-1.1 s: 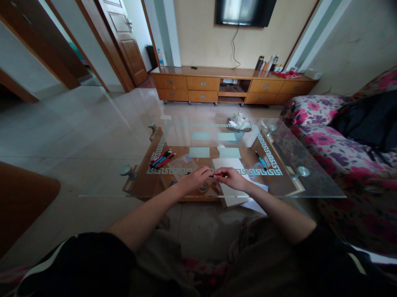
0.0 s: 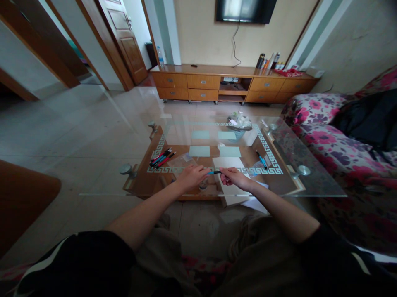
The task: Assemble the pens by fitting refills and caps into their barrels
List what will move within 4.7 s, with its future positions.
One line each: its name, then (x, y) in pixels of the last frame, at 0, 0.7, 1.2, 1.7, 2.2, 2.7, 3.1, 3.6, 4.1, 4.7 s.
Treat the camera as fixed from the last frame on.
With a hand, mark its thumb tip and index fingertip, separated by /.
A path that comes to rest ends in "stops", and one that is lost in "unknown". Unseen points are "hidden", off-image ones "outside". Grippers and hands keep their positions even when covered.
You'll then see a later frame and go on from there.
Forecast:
black pen grip section: (217, 172) (217, 172) (216, 172) (215, 172) (215, 171) (215, 170) (214, 171) (215, 169) (219, 166) (227, 162)
right hand: (220, 167)/(222, 180) (219, 169)/(219, 178) (217, 175)/(216, 175) (218, 170)/(219, 177) (219, 169)/(220, 178) (219, 168)/(219, 177) (218, 174)/(217, 170) (220, 169)/(219, 170) (223, 166)/(223, 165) (231, 161)/(232, 161)

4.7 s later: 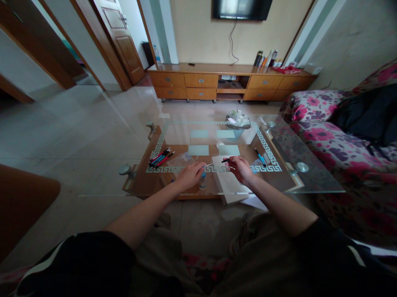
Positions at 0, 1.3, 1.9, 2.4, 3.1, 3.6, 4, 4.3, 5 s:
blue pen barrel: hidden hidden hidden hidden hidden (203, 181) (201, 181) (203, 180) (207, 173)
black pen grip section: (225, 161) (241, 160) stops
thin white pen refill: (208, 165) (208, 167) (211, 168) (212, 164) (217, 163) (224, 163) (224, 163) (225, 163) hidden
right hand: (230, 159)/(231, 160) (240, 162)/(241, 159) (216, 167)/(216, 165) (218, 166)/(221, 163) (224, 158)/(225, 161) (224, 161)/(226, 161) (228, 158)/(228, 160) (228, 161)/(229, 161) (212, 175)/(206, 170)

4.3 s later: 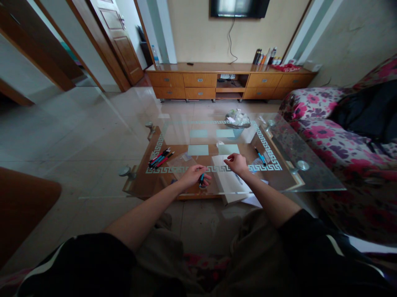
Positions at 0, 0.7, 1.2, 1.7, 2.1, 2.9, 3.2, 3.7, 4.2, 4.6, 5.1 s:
blue pen barrel: (202, 179) (206, 173) (207, 167) (217, 157) (224, 155) (213, 169) stops
left hand: (207, 168)/(208, 170) (205, 167)/(208, 170) (202, 167)/(205, 167) (201, 163)/(200, 164) (207, 161)/(205, 162) (208, 169)/(209, 168) (205, 165)/(206, 167) (198, 165)/(198, 167) (197, 165)/(198, 166) stops
right hand: (227, 159)/(228, 159) (211, 174)/(204, 169) (210, 169)/(208, 168) (218, 159)/(217, 156) (224, 157)/(224, 154) (214, 178)/(213, 174) (214, 178)/(211, 172) (233, 158)/(231, 158) (245, 156)/(240, 154) (237, 158)/(235, 156) (214, 181)/(213, 161)

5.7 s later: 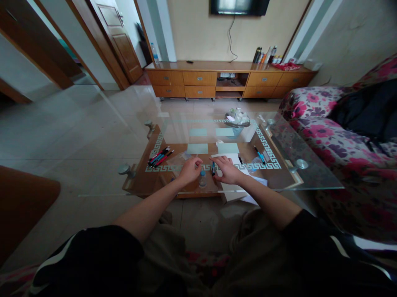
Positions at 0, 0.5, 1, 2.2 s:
blue pen barrel: (213, 167) (207, 159) (202, 158) (202, 158)
left hand: (201, 165)/(203, 163) (211, 163)/(212, 161) (207, 159)/(206, 159) (207, 161)/(206, 160)
right hand: (215, 176)/(210, 159) (213, 174)/(208, 153) (222, 167)/(218, 149) (228, 162)/(225, 158)

